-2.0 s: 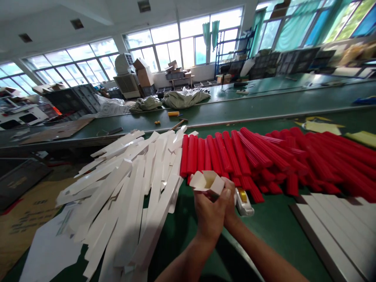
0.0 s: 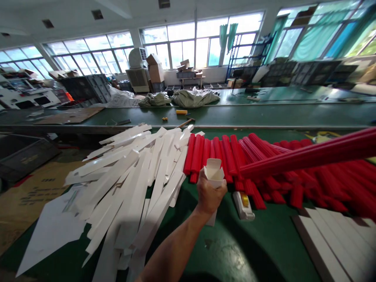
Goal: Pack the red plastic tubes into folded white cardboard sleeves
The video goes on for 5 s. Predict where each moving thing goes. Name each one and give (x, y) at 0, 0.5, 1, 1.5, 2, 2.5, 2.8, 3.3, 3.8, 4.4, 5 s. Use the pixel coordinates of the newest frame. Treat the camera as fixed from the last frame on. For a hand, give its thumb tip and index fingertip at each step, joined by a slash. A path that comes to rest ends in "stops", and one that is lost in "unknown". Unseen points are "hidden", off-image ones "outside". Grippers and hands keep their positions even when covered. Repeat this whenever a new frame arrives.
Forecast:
white cardboard sleeve: (214, 182) (222, 183) (232, 188) (224, 177) (231, 180) (230, 185) (230, 190) (230, 203) (235, 195) (238, 200) (235, 198)
left hand: (225, 181)/(214, 169) (231, 184)/(218, 169) (237, 187)/(217, 168) (232, 184)/(212, 169) (219, 180)/(219, 172) (225, 180)/(222, 165) (225, 179)/(227, 168) (222, 188)/(229, 177) (222, 186)/(229, 174) (223, 189)/(230, 176) (221, 191)/(228, 180)

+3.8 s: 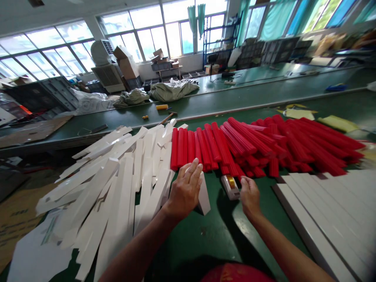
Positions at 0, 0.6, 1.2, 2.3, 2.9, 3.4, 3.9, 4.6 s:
white cardboard sleeve: (202, 194) (204, 197) (203, 195) (207, 183) (205, 184) hidden hidden (263, 198)
white cardboard sleeve: hidden hidden hidden hidden hidden (154, 188) (142, 217) (184, 183)
left hand: (200, 179)/(206, 165) (202, 182)/(206, 168) (201, 185)/(205, 172) (210, 185)/(202, 168) (203, 192)/(199, 164) (172, 172)/(165, 164) (155, 202)/(157, 192) (185, 184)/(161, 166)
right hand: (240, 180)/(236, 177) (235, 193)/(240, 196) (230, 199)/(236, 205) (205, 182)/(219, 191) (200, 198)/(205, 185) unknown

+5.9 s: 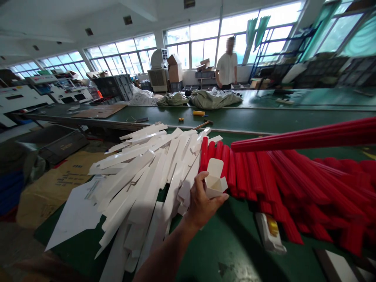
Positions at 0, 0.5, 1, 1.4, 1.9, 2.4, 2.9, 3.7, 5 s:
white cardboard sleeve: (213, 186) (220, 198) (248, 218) (235, 195) (242, 198) (251, 205) (244, 206) (242, 219) (247, 218)
bundle of red plastic tubes: hidden hidden (321, 176) (238, 198) (248, 195) (252, 197) hidden hidden hidden
left hand: (222, 195)/(207, 174) (233, 207)/(216, 184) (270, 227)/(248, 196) (250, 212)/(230, 185) (253, 209)/(243, 183) (245, 193)/(250, 187) (251, 207)/(251, 185) (245, 208)/(253, 193) (242, 207)/(253, 193)

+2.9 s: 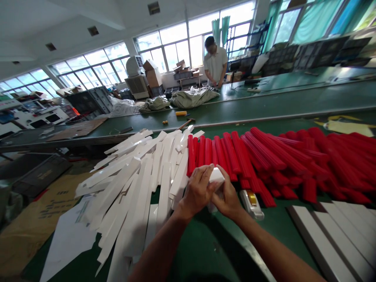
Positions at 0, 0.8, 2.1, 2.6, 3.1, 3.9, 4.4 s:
white cardboard sleeve: (215, 185) (215, 196) (217, 194) (215, 194) (212, 188) (224, 184) (215, 182)
left hand: (218, 183)/(216, 166) (216, 186)/(221, 173) (213, 186)/(219, 172) (213, 188)/(217, 173) (211, 184)/(216, 174) (222, 189)/(214, 172) (213, 191)/(217, 177)
right hand: (210, 190)/(217, 167) (208, 189)/(210, 173) (254, 206)/(257, 207) (257, 217)/(264, 224) (247, 209)/(254, 220) (219, 183)/(231, 193) (216, 183)/(224, 194)

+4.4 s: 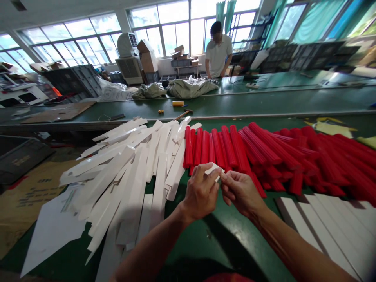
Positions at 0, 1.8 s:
white cardboard sleeve: (216, 174) (280, 197)
left hand: (217, 183)/(222, 170) (184, 139)/(181, 135)
right hand: (221, 175)/(227, 187) (230, 191)/(226, 180)

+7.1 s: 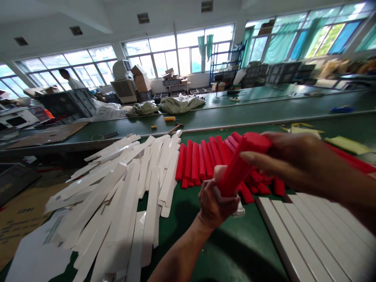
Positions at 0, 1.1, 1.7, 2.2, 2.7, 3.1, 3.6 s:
white cardboard sleeve: (223, 194) (210, 190) (203, 196) (203, 203) (207, 203) stops
bundle of red plastic tubes: (241, 163) (210, 187) hidden hidden hidden hidden hidden
left hand: (238, 196)/(216, 179) (202, 184)/(208, 177) (204, 190)/(204, 174) (207, 192)/(211, 178) (204, 192)/(209, 179) (206, 192)/(210, 178) (207, 193)/(212, 180)
right hand: (240, 150)/(250, 155) (212, 182)/(208, 179) (198, 197)/(203, 177) (196, 197)/(198, 178) (198, 207)/(199, 181) (241, 201)/(240, 205) (238, 208)/(244, 212)

